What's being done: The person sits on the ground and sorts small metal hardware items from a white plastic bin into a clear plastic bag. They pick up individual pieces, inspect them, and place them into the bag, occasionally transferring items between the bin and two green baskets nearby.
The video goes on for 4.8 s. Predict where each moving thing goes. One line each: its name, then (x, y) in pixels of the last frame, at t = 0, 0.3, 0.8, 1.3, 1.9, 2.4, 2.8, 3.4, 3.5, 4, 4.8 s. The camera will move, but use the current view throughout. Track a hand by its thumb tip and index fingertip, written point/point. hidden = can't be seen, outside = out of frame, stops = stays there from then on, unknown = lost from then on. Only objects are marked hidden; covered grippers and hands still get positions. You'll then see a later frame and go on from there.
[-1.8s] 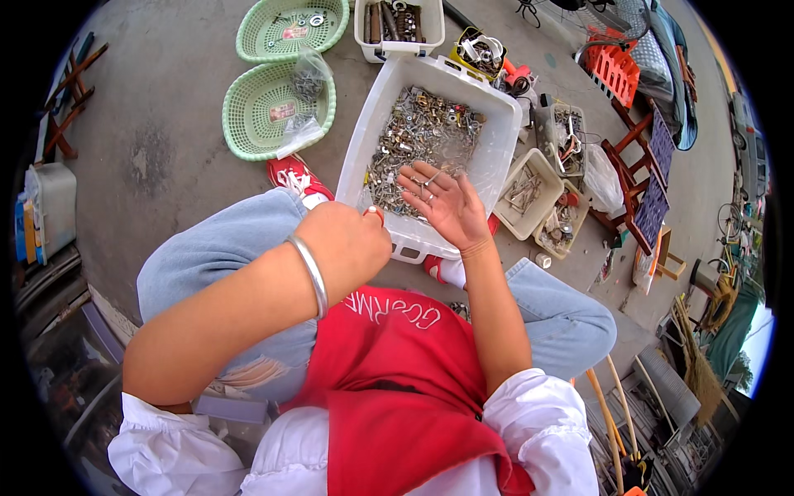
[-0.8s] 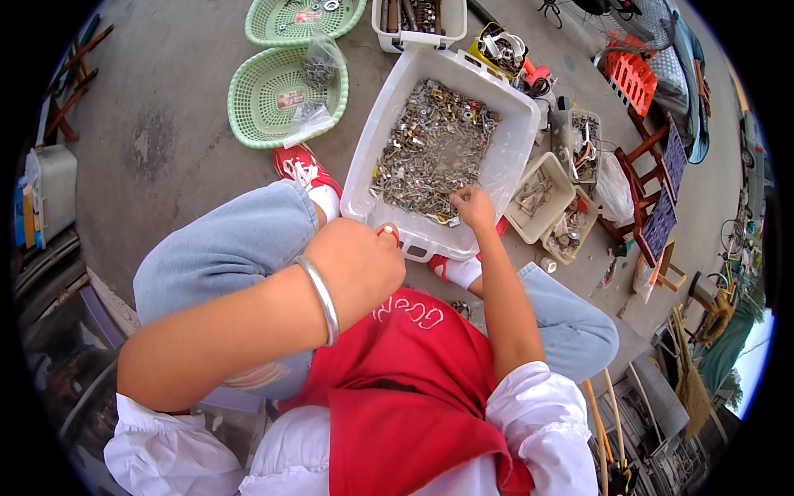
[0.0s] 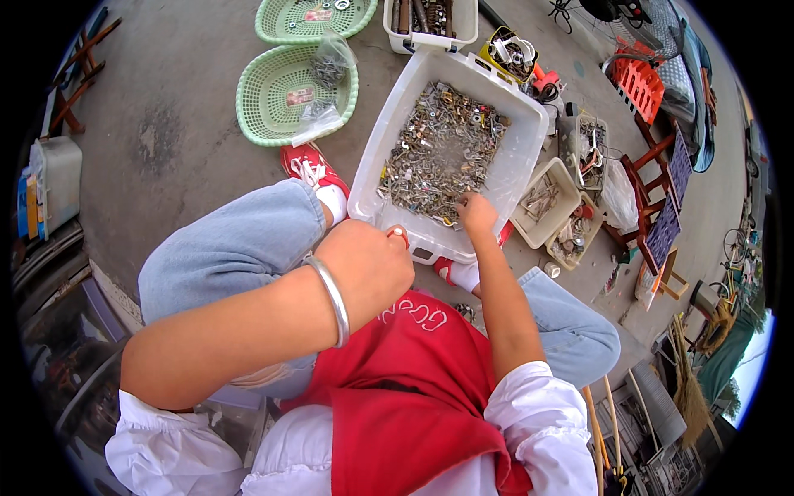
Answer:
right hand: (461, 205)/(462, 203) (465, 206)/(464, 203) (460, 203)/(462, 199) (474, 190)/(474, 196) (450, 215)/(448, 216) (452, 218)/(452, 217) (452, 205)/(454, 202) (485, 191)/(484, 194) (486, 193)/(485, 195) (507, 176)/(498, 182) (454, 190)/(463, 190)

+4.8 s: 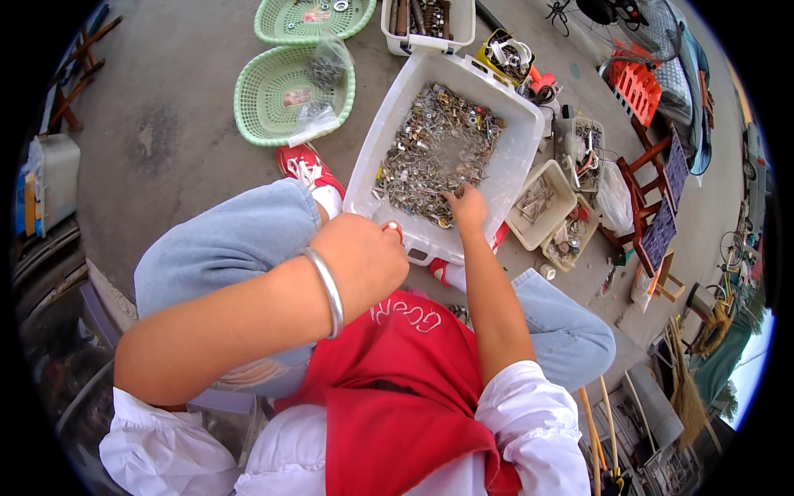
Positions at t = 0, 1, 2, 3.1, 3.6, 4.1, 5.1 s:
left hand: (374, 264)/(373, 258) (376, 264)/(373, 256) (359, 264)/(363, 253) (356, 264)/(357, 259) stops
right hand: (451, 191)/(459, 191) (471, 186)/(469, 195) (436, 183)/(430, 177) (424, 206)/(427, 205) (534, 198)/(523, 197) (417, 195)/(421, 193) (398, 196)/(402, 197)

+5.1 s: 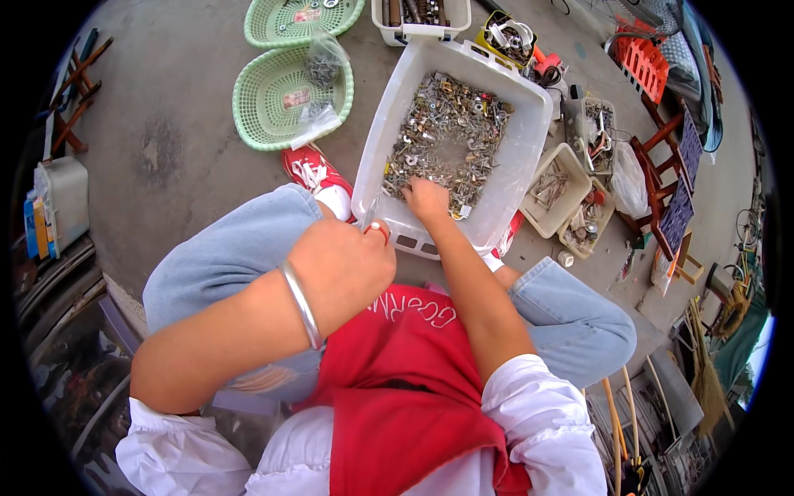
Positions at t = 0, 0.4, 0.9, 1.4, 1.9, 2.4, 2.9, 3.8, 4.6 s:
clear zip bag with a few screws: (368, 215) (387, 212) (428, 101) (434, 116) (409, 144) (431, 170) (387, 163) (385, 159) (471, 103)
handful of long metal screws: hidden hidden hidden hidden (467, 167) (465, 159) (453, 146) (451, 166) hidden
left hand: (361, 269)/(362, 261) (359, 188)/(371, 178) (387, 89)/(407, 77) (391, 102)/(413, 82) (370, 126)/(395, 105) (401, 161)/(425, 141) (381, 125)/(404, 121) (373, 158)/(390, 145) (416, 100)/(448, 119)
right hand: (408, 190)/(412, 191) (428, 186)/(432, 189) (401, 193)/(410, 192) (450, 166)/(447, 172) (465, 132)/(458, 154) (470, 109)/(453, 136) (477, 110)/(476, 109) (445, 140)/(446, 155) (487, 117)/(480, 122)

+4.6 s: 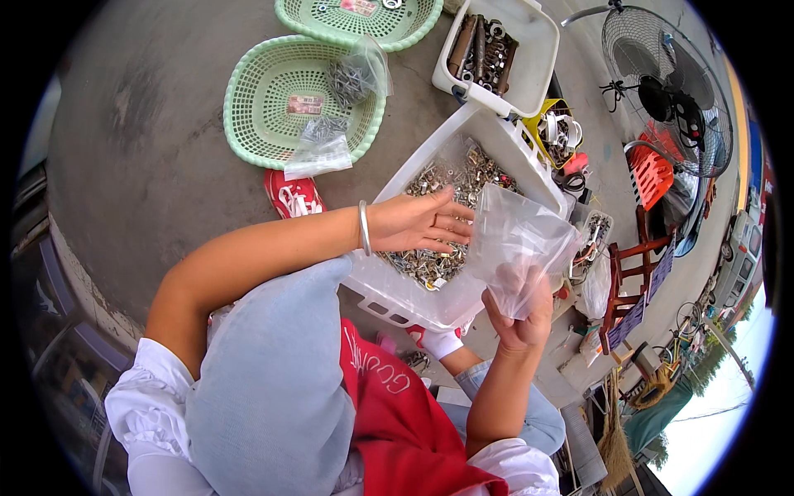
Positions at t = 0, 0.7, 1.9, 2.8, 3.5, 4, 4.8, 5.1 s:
clear zip bag with a few screws: (519, 246) (478, 216) (549, 382) (531, 323) (588, 365) (578, 366) (562, 339) (576, 353)
left hand: (450, 187)/(471, 212) (434, 217)/(455, 186) (522, 385)/(560, 321) (514, 337)/(549, 273) (551, 407)/(604, 318) (550, 385)/(569, 339) (510, 335)/(528, 298) (532, 368)/(557, 334)
right hand: (528, 271)/(519, 271) (498, 242)/(500, 224) (556, 413)/(561, 395) (532, 341)/(538, 320) (581, 367)/(596, 339) (592, 369)/(584, 337) (562, 367)/(564, 338) (560, 365)/(567, 339)

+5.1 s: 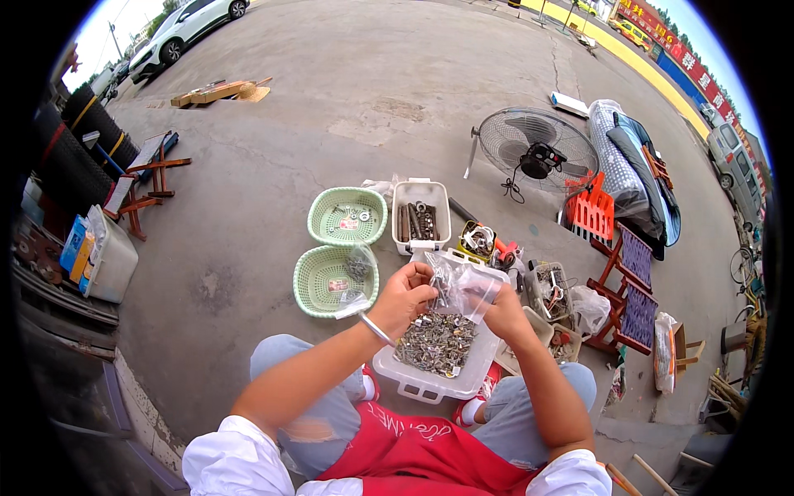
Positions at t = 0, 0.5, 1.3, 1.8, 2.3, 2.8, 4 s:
clear zip bag with a few screws: (462, 285) (460, 290) (465, 285) (458, 301) (453, 284) (454, 289) (451, 298)
left hand: (435, 293)/(433, 275) (441, 298)/(437, 284) (443, 297)/(445, 268) (444, 312)/(445, 285) (440, 293)/(441, 271) stops
right hand: (466, 299)/(459, 287) (466, 301)/(458, 291) (475, 306)/(469, 295) (458, 302)/(452, 297) (467, 295)/(462, 280) (466, 293)/(458, 296) (452, 310)/(451, 298)

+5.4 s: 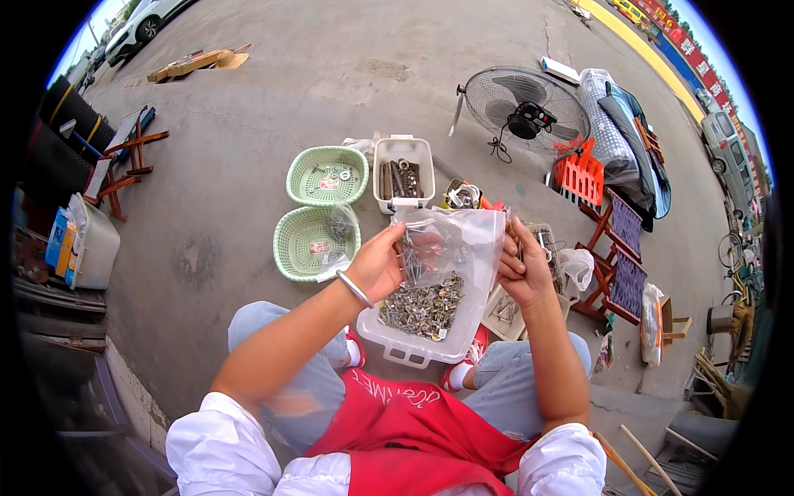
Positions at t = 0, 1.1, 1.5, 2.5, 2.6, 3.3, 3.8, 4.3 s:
clear zip bag with a few screws: (449, 248) (392, 295) stops
handful of long metal screws: (515, 246) (434, 280) (396, 253) hidden hidden hidden hidden hidden
clear plastic bag of gray nails: (340, 224) (340, 224) (340, 224) (341, 219) (338, 218) (333, 207) hidden hidden
left hand: (399, 223)/(427, 225) (280, 188)/(291, 189) (356, 215)/(339, 218) (336, 225)/(335, 229) (331, 223)/(331, 226) (339, 230)/(340, 226) (343, 276)/(348, 264) (392, 303)/(397, 284)
right hand: (522, 216)/(508, 231) (434, 267)/(426, 270) (389, 239)/(382, 241) (354, 216)/(358, 213) (350, 215)/(353, 216) (410, 205)/(392, 166) unknown

